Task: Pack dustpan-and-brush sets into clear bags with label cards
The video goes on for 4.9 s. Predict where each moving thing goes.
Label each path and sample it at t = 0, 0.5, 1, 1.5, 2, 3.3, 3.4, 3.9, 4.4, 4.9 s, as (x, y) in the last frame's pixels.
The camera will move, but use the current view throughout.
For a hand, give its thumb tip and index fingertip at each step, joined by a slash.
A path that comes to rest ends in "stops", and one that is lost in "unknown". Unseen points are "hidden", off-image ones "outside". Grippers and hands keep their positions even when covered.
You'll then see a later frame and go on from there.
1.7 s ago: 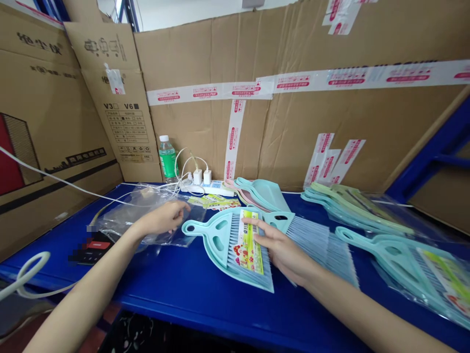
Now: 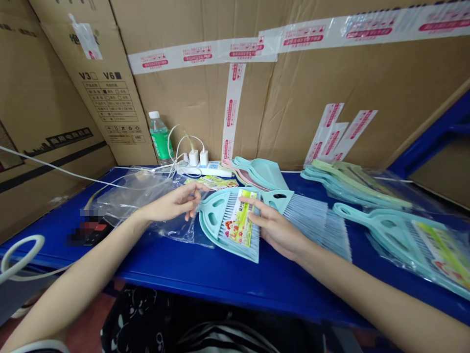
mint dustpan-and-brush set with label: (231, 220) (232, 217) (229, 219) (226, 220) (215, 218) (203, 216) stops
clear plastic bag: (180, 221) (185, 216) (184, 222) (187, 225) (192, 225) (199, 227) (199, 227) stops
left hand: (200, 203)/(211, 192) (168, 192)/(168, 200) (181, 198)/(183, 205) (184, 203)/(179, 209) (173, 200)/(181, 204) (164, 200)/(177, 202) (165, 200)/(178, 203) (168, 199)/(180, 201) (167, 198)/(182, 202) (164, 196)/(179, 202)
right hand: (242, 213)/(234, 199) (245, 210)/(238, 195) (243, 213)/(235, 203) (240, 209)/(232, 199) (238, 215)/(233, 203) (228, 234)/(216, 216) (228, 230)/(217, 216) (225, 231)/(215, 214) (224, 233)/(218, 212) (250, 230)/(231, 228)

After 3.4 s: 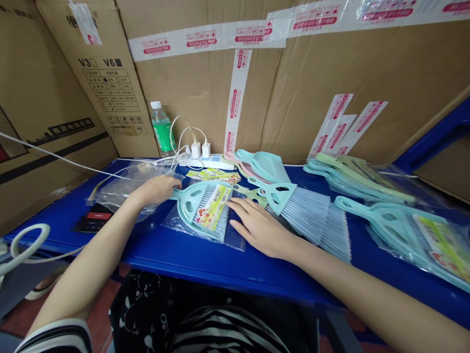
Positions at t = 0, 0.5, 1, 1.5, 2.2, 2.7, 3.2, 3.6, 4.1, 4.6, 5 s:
mint dustpan-and-brush set with label: (206, 207) (206, 207) (206, 207) (205, 209) (196, 217) (202, 226) (203, 226) (209, 223) (217, 218) (220, 217) (221, 216)
clear plastic bag: (202, 216) (203, 216) (203, 216) (205, 217) (197, 225) (201, 236) (201, 236) (207, 231) (215, 225) (218, 224) (221, 221)
left hand: (167, 191)/(180, 194) (170, 190)/(182, 192) (170, 189)/(184, 193) (167, 187)/(182, 193) (173, 185)/(185, 192) (189, 181)/(198, 184) (193, 188)/(195, 180) (194, 191)/(210, 189) (205, 193)/(216, 184) (208, 266)/(220, 248) (189, 254)/(208, 253)
right hand: (230, 220)/(219, 206) (227, 221)/(216, 204) (226, 223)/(220, 203) (251, 220)/(232, 218) (240, 219)/(239, 231) (241, 238)/(243, 249) (241, 240)/(242, 248) (243, 243)/(245, 252) (246, 243)/(242, 248) (237, 251)/(232, 243) (237, 245)/(233, 244)

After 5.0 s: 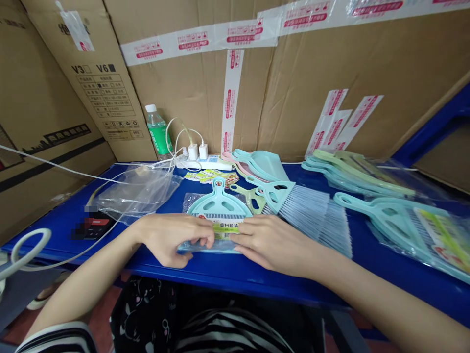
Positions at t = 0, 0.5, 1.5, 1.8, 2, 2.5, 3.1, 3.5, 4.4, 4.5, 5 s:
clear plastic bag: (219, 223) (219, 223) (219, 222) (219, 223) (219, 222) (218, 222) (219, 223) (220, 223) (220, 223) (220, 223) (218, 213)
left hand: (188, 258)/(206, 256) (194, 260)/(216, 247) (196, 239)/(186, 239) (192, 232)/(193, 234) (187, 229)/(200, 231) (190, 228)/(219, 238) (203, 244)/(207, 241) (191, 239)/(192, 240) (194, 227)/(185, 225) (197, 227)/(184, 225) (193, 222)/(178, 216)
right hand: (236, 247)/(232, 246) (236, 248)/(233, 247) (239, 232)/(230, 233) (240, 232)/(231, 229) (242, 231)/(228, 229) (233, 233)/(221, 233) (241, 238)/(240, 243) (258, 230)/(255, 242) (253, 233)/(260, 239) (249, 235)/(259, 238) (250, 217)/(244, 217)

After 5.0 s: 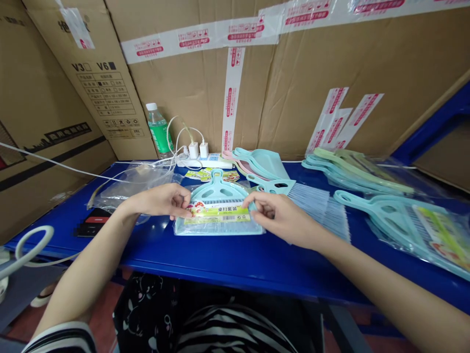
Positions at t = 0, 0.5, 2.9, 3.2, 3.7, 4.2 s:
mint dustpan-and-brush set with label: (219, 207) (239, 185) (428, 227) stops
clear plastic bag: (219, 211) (243, 189) (440, 232) stops
mint dustpan: (265, 164) (265, 164) (265, 164) (265, 164) (274, 161) (276, 162)
mint hand brush: (294, 194) (294, 194) (294, 194) (302, 202) (317, 197) (322, 196)
left hand: (194, 219)/(179, 214) (216, 203)/(200, 203) (222, 213)/(224, 220) (223, 210)/(227, 216) (261, 174)/(265, 174) (265, 170)/(263, 171)
right hand: (251, 214)/(244, 214) (252, 186)/(249, 168) (331, 177)/(326, 173) (274, 188)/(276, 192) (266, 204)/(274, 201) (269, 202)/(272, 200)

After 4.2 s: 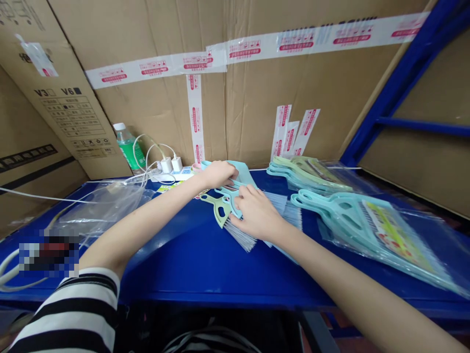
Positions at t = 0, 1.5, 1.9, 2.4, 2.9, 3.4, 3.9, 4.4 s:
mint dustpan: (239, 174) (168, 230) (171, 237) (178, 245) (182, 249) (182, 246) stops
mint hand brush: (261, 206) (240, 213) (237, 215) (211, 216) (171, 237) (165, 240) stops
left hand: (229, 182)/(228, 183) (155, 258)/(140, 264) (156, 247)/(155, 240) (156, 226)/(153, 233) (157, 212)/(155, 226) (160, 226)/(148, 234) (159, 239)/(157, 238) (157, 242)/(162, 237)
right hand: (230, 213)/(235, 211) (226, 208)/(236, 214) (224, 214)/(236, 219) (212, 215)/(226, 228) (167, 243)/(182, 251) (156, 257)/(169, 261) (156, 258)/(160, 223) (149, 258)/(159, 222)

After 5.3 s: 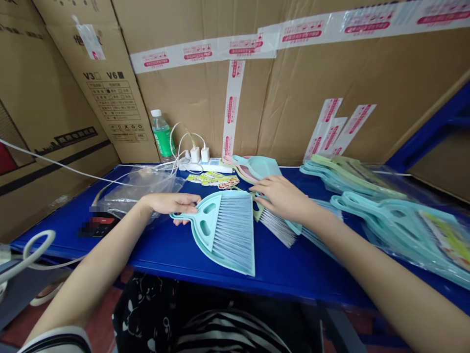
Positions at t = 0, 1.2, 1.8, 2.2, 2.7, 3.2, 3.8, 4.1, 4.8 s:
mint hand brush: (308, 224) (336, 215) (322, 214) stops
pale green hand brush: (265, 214) (281, 215) (279, 212) (260, 211) stops
colourful label card: hidden hidden hidden (213, 177) (211, 177) (213, 177) (231, 229) (236, 234) (237, 235)
right hand: (255, 198)/(247, 197) (259, 214)/(252, 203) (253, 201)/(244, 196) (222, 190)/(221, 182) (218, 189)/(217, 182) (219, 181)/(218, 176) (224, 245)/(211, 220) (235, 245)/(222, 210) (234, 264)/(223, 215)

